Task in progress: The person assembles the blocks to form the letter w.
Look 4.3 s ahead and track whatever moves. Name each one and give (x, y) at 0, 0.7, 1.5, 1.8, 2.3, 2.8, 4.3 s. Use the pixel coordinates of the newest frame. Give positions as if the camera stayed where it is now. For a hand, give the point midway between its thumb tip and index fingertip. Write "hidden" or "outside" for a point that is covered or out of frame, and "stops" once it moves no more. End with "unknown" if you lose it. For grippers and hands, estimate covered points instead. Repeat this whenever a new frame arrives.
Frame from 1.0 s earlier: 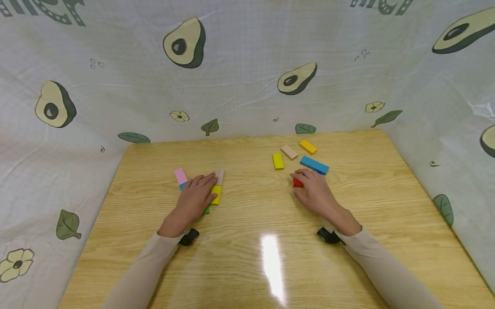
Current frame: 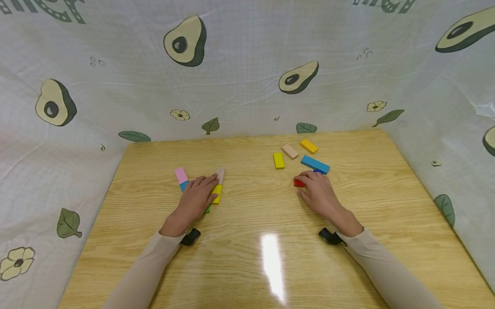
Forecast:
small red square block: (299, 182) (299, 181) (295, 180) (287, 178) (264, 174) (245, 170) (229, 166)
right hand: (300, 187) (301, 184) (297, 182) (288, 180) (264, 176) (245, 172) (228, 167)

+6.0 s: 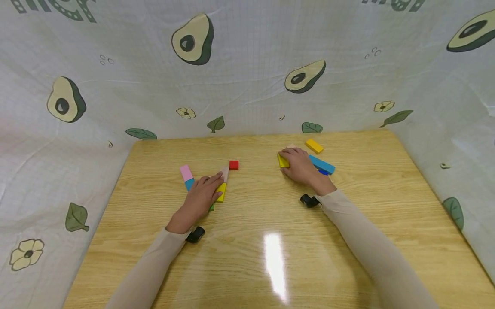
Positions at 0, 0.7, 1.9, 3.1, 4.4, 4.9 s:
yellow rectangular block: (283, 160) (283, 161) (257, 173) (244, 176) stops
right hand: (282, 160) (282, 162) (255, 173) (241, 178) (288, 161) (298, 154)

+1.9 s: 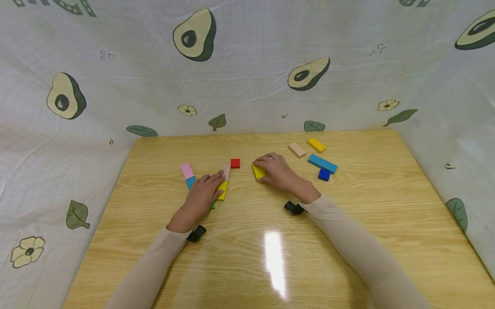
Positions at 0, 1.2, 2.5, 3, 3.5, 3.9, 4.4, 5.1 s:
yellow rectangular block: (258, 172) (245, 175) stops
natural wood rectangular block: (297, 149) (297, 149) (297, 149) (295, 149) (294, 150) (294, 151) (288, 157) (270, 177)
right hand: (256, 172) (242, 177) (290, 159) (300, 153) (297, 153) (294, 152) (289, 158) (270, 178)

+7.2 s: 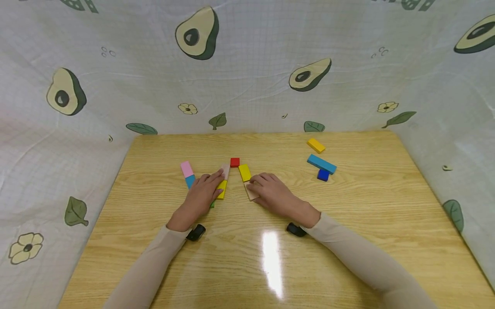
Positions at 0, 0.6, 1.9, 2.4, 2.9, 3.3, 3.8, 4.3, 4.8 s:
small dark blue square block: (323, 175) (323, 175) (323, 175) (323, 175) (323, 176) (323, 176) (323, 176) (323, 178) (315, 182)
left hand: (223, 185) (223, 185) (250, 185) stops
right hand: (250, 195) (250, 195) (303, 187) (321, 183) (327, 181) (327, 181) (325, 181) (324, 180) (317, 184)

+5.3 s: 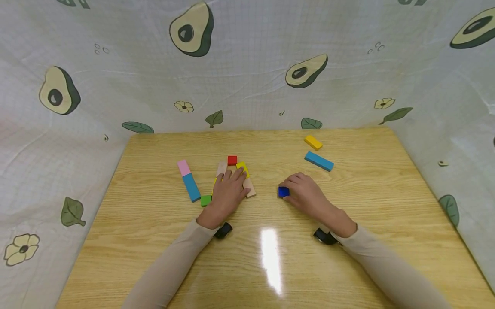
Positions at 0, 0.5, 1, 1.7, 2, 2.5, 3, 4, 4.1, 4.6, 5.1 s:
small dark blue square block: (283, 191) (266, 197) (261, 199) stops
long light blue block: (319, 161) (319, 161) (319, 161) (319, 161) (319, 161) (319, 161) (319, 161) (318, 160) (318, 160) (311, 166) (309, 165)
right hand: (285, 194) (266, 201) (261, 202) (265, 198) (271, 197) (266, 203) (279, 190) (325, 169) (326, 169) (316, 174) (313, 169)

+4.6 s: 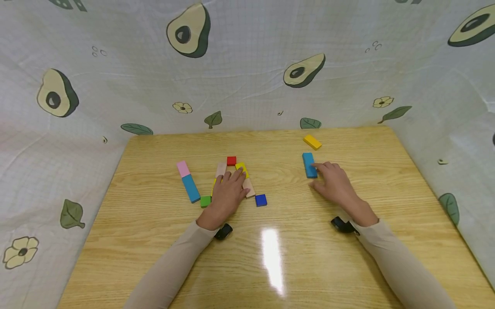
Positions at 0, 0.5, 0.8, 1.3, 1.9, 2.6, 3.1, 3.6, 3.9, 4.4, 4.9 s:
long light blue block: (310, 166) (308, 165) (309, 165) (307, 168) (290, 179) (277, 184) (274, 184) stops
right hand: (315, 174) (312, 169) (311, 166) (308, 169) (291, 181) (278, 187) (274, 187) (271, 186) (275, 182) (309, 154) (316, 150)

